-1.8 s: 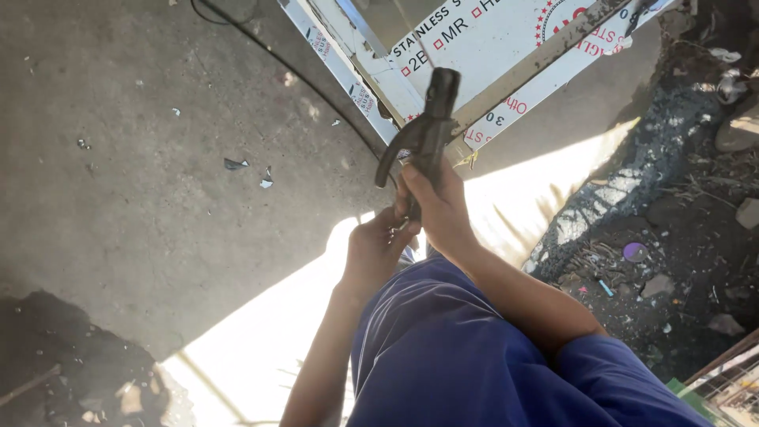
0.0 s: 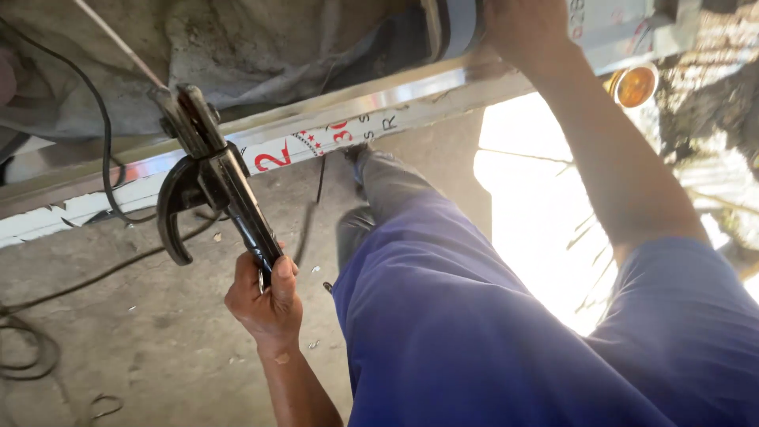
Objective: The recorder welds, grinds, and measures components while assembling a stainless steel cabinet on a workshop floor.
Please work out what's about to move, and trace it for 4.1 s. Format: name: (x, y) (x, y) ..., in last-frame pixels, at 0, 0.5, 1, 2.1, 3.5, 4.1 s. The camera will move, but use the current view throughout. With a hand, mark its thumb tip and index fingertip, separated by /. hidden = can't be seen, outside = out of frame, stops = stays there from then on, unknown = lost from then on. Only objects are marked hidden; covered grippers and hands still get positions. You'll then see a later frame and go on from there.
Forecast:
black welding electrode holder with rod: (221, 180) (167, 168) (21, 282) (49, 293) (52, 329) (47, 255)
left hand: (286, 256)/(284, 249) (198, 257)/(201, 247) (83, 355)/(97, 340) (94, 368)/(100, 350) (93, 394)/(97, 379) (85, 324)/(87, 316)

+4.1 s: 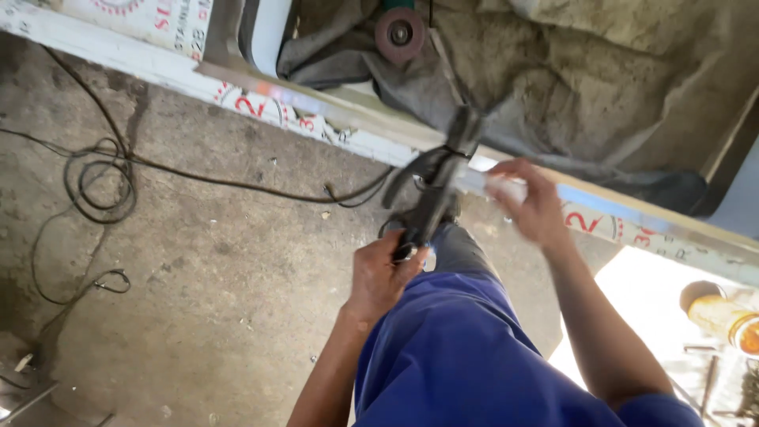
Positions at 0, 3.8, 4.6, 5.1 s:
black welding electrode holder with rod: (439, 184) hidden hidden (574, 167)
left hand: (425, 246)/(411, 239) (349, 101)/(344, 83) (350, 101)/(340, 90) (336, 95)/(334, 89)

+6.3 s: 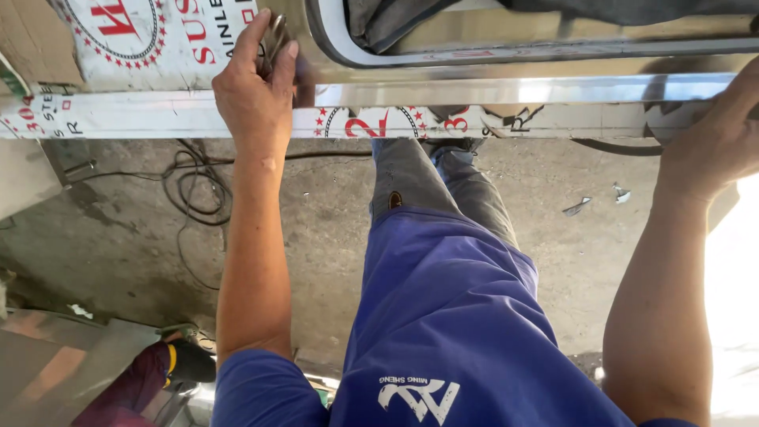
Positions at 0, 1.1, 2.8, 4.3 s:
small metal scissors: (272, 45) outside hidden outside
left hand: (294, 45)/(270, 16) outside outside outside
right hand: (754, 87)/(698, 118) outside outside outside

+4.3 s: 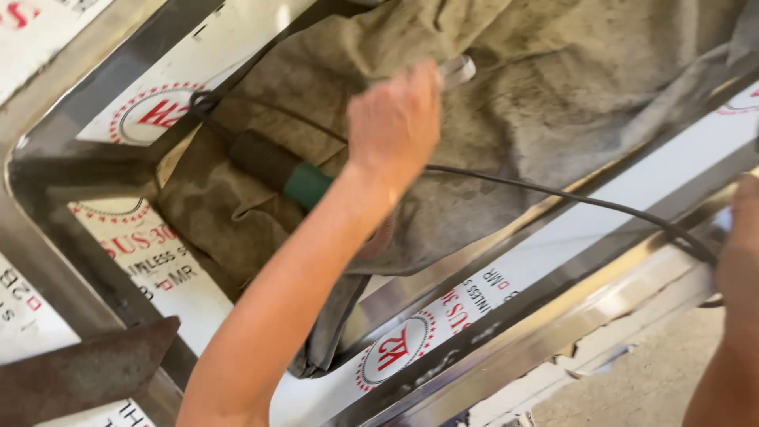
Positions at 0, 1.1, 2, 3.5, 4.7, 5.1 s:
small metal scissors: (448, 74) (724, 211) (743, 212) outside outside outside
left hand: (434, 82)/(428, 78) (728, 212)/(738, 200) (734, 208)/(727, 193) outside outside outside
right hand: (747, 191)/(730, 196) outside outside outside outside outside

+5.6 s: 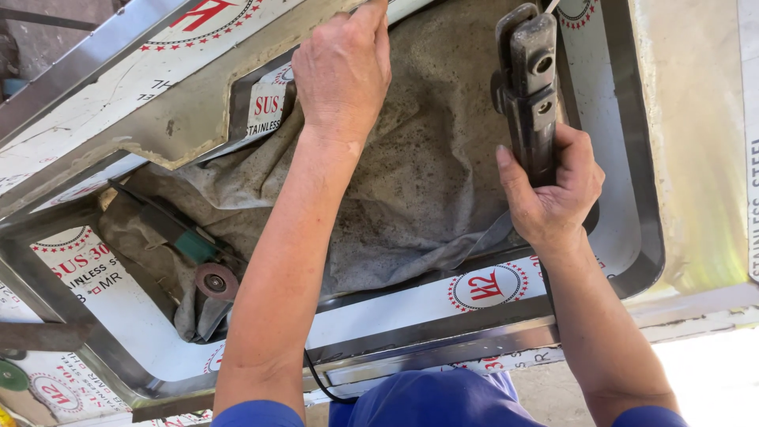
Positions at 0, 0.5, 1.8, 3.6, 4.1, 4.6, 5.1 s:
black welding electrode holder with rod: (531, 97) (548, 94) (553, 92) (483, 140) (477, 138) (481, 139) (472, 153)
small metal scissors: (370, 14) (365, 7) hidden (378, 208) (383, 202) (388, 196) (392, 191)
left hand: (382, 18)/(382, 2) (380, 19)/(376, 12) (372, 16)/(373, 15) (406, 216)/(402, 199) unknown
right hand: (505, 148)/(541, 140) (514, 145)/(550, 138) (517, 140)/(555, 138) (473, 186)/(495, 151) (467, 184)/(486, 151) (472, 185)/(491, 151) (467, 192)/(490, 158)

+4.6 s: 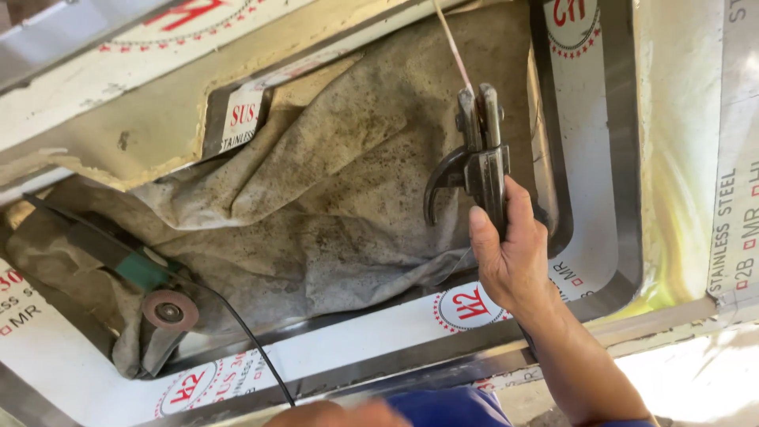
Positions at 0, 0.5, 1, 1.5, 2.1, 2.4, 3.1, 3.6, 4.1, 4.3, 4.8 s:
black welding electrode holder with rod: (485, 165) (472, 177) (472, 177) (475, 176) (475, 174) (475, 173) (480, 178) (478, 175) (461, 236) (454, 265) (427, 319)
small metal scissors: (388, 222) (391, 216) (392, 215) (394, 214) (393, 212) (394, 212) (397, 217) (396, 214) (374, 280) (367, 312) (344, 353)
left hand: (397, 391)/(385, 365) (412, 210)/(413, 199) unknown
right hand: (477, 212)/(493, 177) (467, 217)/(490, 183) (468, 215)/(488, 181) (469, 215)/(488, 182) (470, 216)/(488, 184) (470, 214)/(485, 184) (472, 217)/(491, 184) (471, 214)/(488, 183) (456, 288)/(466, 247) (450, 320)/(458, 277) (415, 372)/(425, 327)

